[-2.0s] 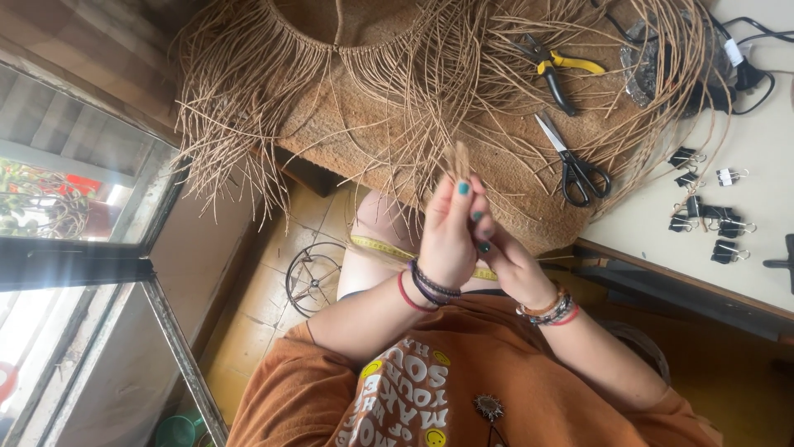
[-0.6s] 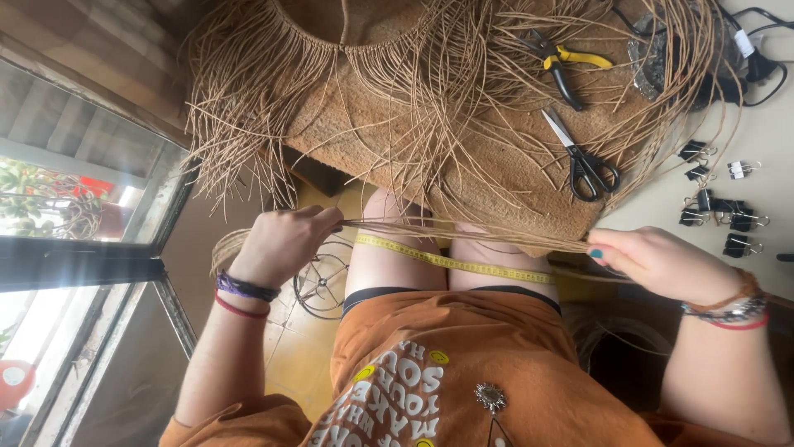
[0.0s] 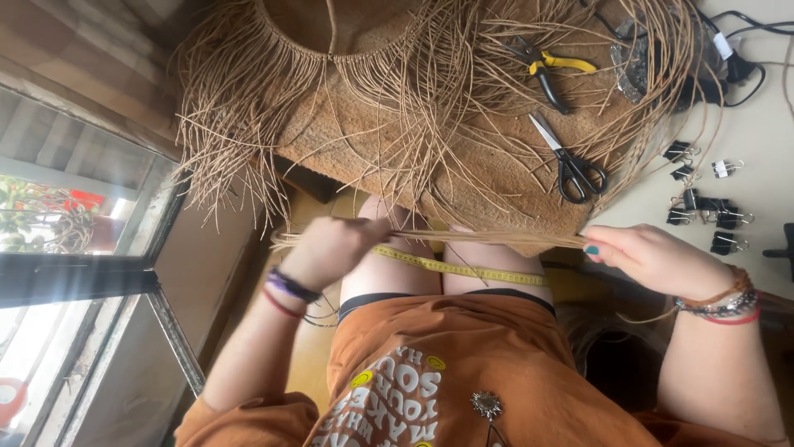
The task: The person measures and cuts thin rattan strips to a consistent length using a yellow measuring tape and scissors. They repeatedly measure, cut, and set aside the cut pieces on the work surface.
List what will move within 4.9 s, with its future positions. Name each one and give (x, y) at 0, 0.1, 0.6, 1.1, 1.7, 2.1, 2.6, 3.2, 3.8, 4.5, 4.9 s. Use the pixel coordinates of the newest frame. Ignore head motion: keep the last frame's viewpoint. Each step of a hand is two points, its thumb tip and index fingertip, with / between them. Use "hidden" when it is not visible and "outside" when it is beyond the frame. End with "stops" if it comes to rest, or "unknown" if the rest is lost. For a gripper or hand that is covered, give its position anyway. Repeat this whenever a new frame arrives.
black-handled scissors: (566, 160) (566, 160) (566, 160) (566, 160) (569, 163) (584, 189) (529, 251) (528, 269) (559, 182) (555, 152) (555, 152)
bundle of rattan strips: (478, 237) (466, 232) (497, 274) (472, 260) (482, 234) (465, 227) (488, 242) (494, 270) (492, 266) (502, 254) (550, 139)
left hand: (387, 238)/(386, 236) (361, 229)/(353, 222) (489, 276)/(478, 273) (419, 266)/(430, 250) (482, 242)/(474, 254) (461, 233)/(460, 250) (480, 249)/(479, 264) (488, 276)/(485, 296) (488, 277)/(481, 298) (477, 258)/(484, 257) (331, 197)/(321, 210)
right hand: (602, 253)/(584, 232) (592, 256)/(591, 260) (519, 274)/(526, 278) (559, 258)/(571, 265) (577, 185)/(590, 164) (584, 222)/(596, 186) (517, 289)/(519, 269) (529, 296)/(515, 297) (567, 203)/(564, 192) (528, 254)/(534, 250) (767, 201)/(735, 212)

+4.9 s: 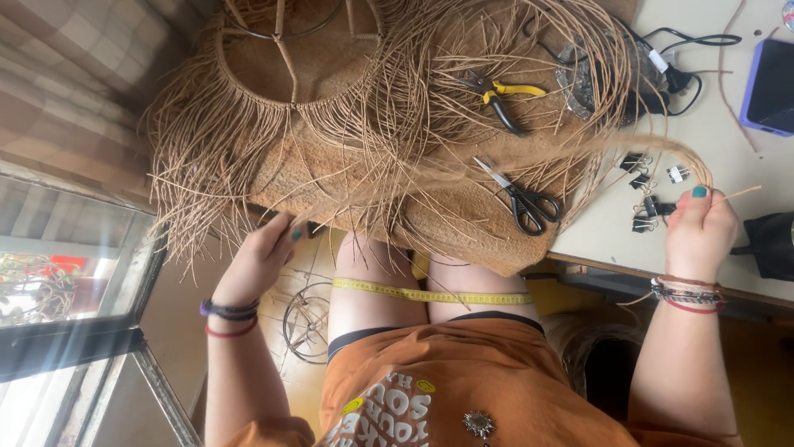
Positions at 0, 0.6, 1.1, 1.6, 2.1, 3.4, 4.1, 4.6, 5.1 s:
yellow measuring tape: (429, 296) (429, 296) (429, 296) (410, 264) (421, 300) (423, 295) (407, 278) (405, 263) (404, 258)
bundle of rattan strips: (496, 156) (570, 14) hidden hidden hidden hidden hidden hidden hidden
single thin rattan strip: hidden hidden (504, 186) (443, 238) (422, 246) (448, 257) (424, 292) (416, 261) (414, 249)
left hand: (296, 233)/(287, 246) outside (395, 171)/(413, 167) (367, 265)/(362, 247) (410, 297)/(405, 294) (370, 286)/(367, 276) (388, 284)/(391, 271) (415, 261)/(405, 230) (410, 261)/(398, 223)
right hand: (707, 192)/(681, 204) (545, 173)/(552, 178) (542, 187)/(531, 196) (474, 239)/(465, 246) (447, 262)/(443, 259) (496, 266)/(494, 273) (436, 285)/(445, 294) (432, 273)/(435, 278) (419, 270)/(424, 276)

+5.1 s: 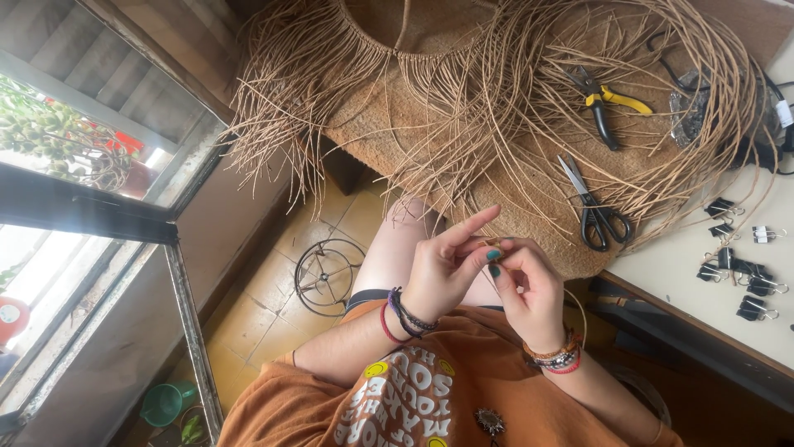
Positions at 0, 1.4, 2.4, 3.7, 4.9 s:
yellow measuring tape: (491, 245) (503, 273) (509, 275) (483, 268) (514, 277)
single thin rattan strip: (499, 240) (504, 266) (509, 273) (483, 265) (516, 271)
left hand: (493, 249)/(493, 210) (473, 260)/(479, 260) (452, 254)/(443, 244) (403, 239)/(403, 244) (476, 257)/(470, 254)
right hand: (497, 261)/(498, 268) (550, 287)/(533, 276) (588, 298)/(572, 293) (572, 289)/(559, 286) (568, 286)/(557, 282)

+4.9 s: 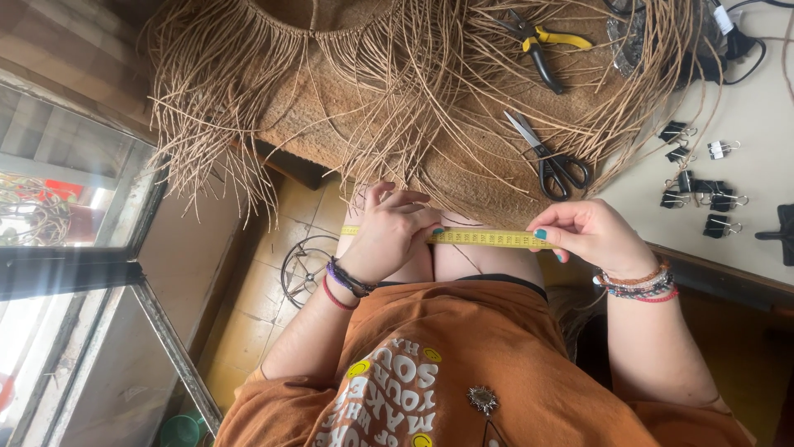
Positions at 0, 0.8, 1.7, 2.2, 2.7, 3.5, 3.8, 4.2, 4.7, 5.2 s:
yellow measuring tape: (484, 237) (488, 234) (466, 234) (469, 234) (469, 254) (464, 240) (528, 251) (536, 244) stops
single thin rattan strip: (484, 231) (484, 231) (461, 231) (465, 234) (466, 250) (480, 248) (523, 249) stops
left hand: (441, 226)/(435, 223) (423, 223)/(416, 224) (351, 214)/(349, 220) (369, 225)/(370, 227) (462, 248)/(455, 243) (405, 228)/(406, 217) (513, 248)/(513, 242) (507, 240)/(502, 239) stops
right hand: (539, 234)/(527, 232) (554, 240)/(544, 238) (574, 242)/(567, 245) (569, 247)/(561, 242) (486, 259)/(474, 245) (531, 248)/(523, 254) (537, 247)/(526, 249) (550, 246)/(538, 239) (544, 248)/(534, 241) (544, 248)/(535, 242)

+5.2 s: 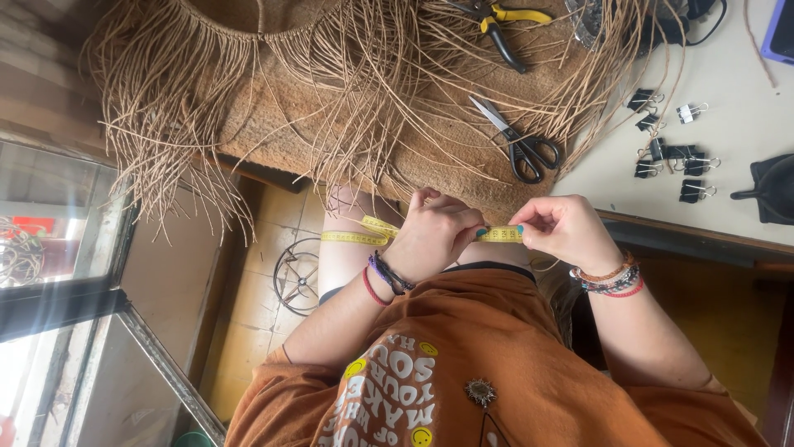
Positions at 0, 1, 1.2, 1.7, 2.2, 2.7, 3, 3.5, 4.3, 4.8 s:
black-handled scissors: (515, 139) (515, 139) (515, 139) (512, 135) (556, 189) (514, 183) (569, 182) (482, 229) (493, 125) (480, 133)
yellow measuring tape: (499, 233) (512, 239) (505, 239) (348, 241) stops
single thin rattan strip: (499, 230) (513, 232) (541, 231) (512, 200) (479, 172) (483, 182) (485, 175) (486, 192) (461, 205) (453, 190)
left hand: (482, 228)/(475, 228) (506, 230)/(505, 229) (504, 227)/(505, 230) (476, 213)/(481, 215) (442, 186)/(447, 199) (462, 191)/(462, 199) (455, 191)/(457, 194) (457, 203)/(456, 208) (431, 213)/(432, 225) (445, 197)/(443, 191)
right hand: (522, 232)/(512, 226) (521, 233)/(515, 232) (559, 189)/(543, 174) (533, 163)/(533, 123) (571, 219)/(553, 187) (546, 219)/(515, 184) (553, 228)/(549, 190) (480, 267)/(477, 245) (519, 154)/(515, 120) (468, 200)/(451, 210)

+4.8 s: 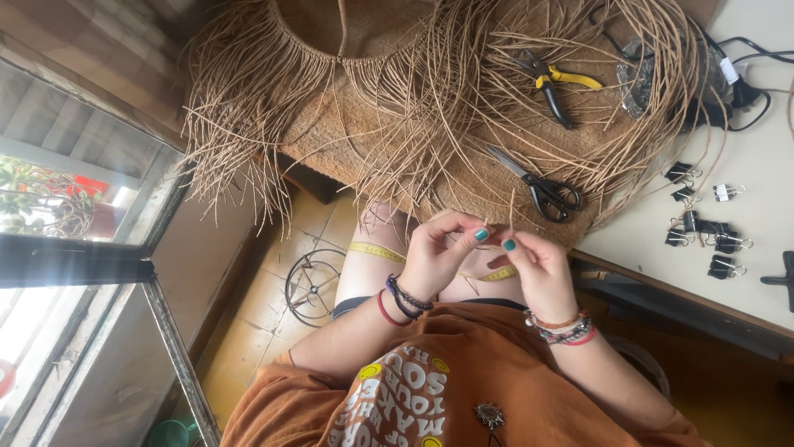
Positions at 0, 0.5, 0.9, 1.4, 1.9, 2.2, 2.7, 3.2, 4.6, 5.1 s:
single thin rattan strip: (495, 227) (489, 247) (474, 245) (478, 255) (482, 246) (484, 267) (475, 247) (482, 246) (500, 247) (482, 245)
left hand: (487, 233)/(486, 226) (493, 234)/(493, 227) (439, 185)/(443, 185) (457, 229)/(437, 184) (384, 234)/(385, 236) (482, 280)/(480, 249) (384, 241)/(401, 226) (385, 242)/(391, 244) (480, 252)/(483, 255) (454, 235)/(457, 246)
right hand: (507, 240)/(489, 246) (488, 259)/(475, 273) (506, 248)/(494, 254) (529, 267)/(516, 273) (586, 265)/(573, 271) (508, 267)/(500, 272) (541, 259)/(534, 265) (582, 256)/(567, 264) (557, 212)/(553, 203) (565, 213)/(568, 186)

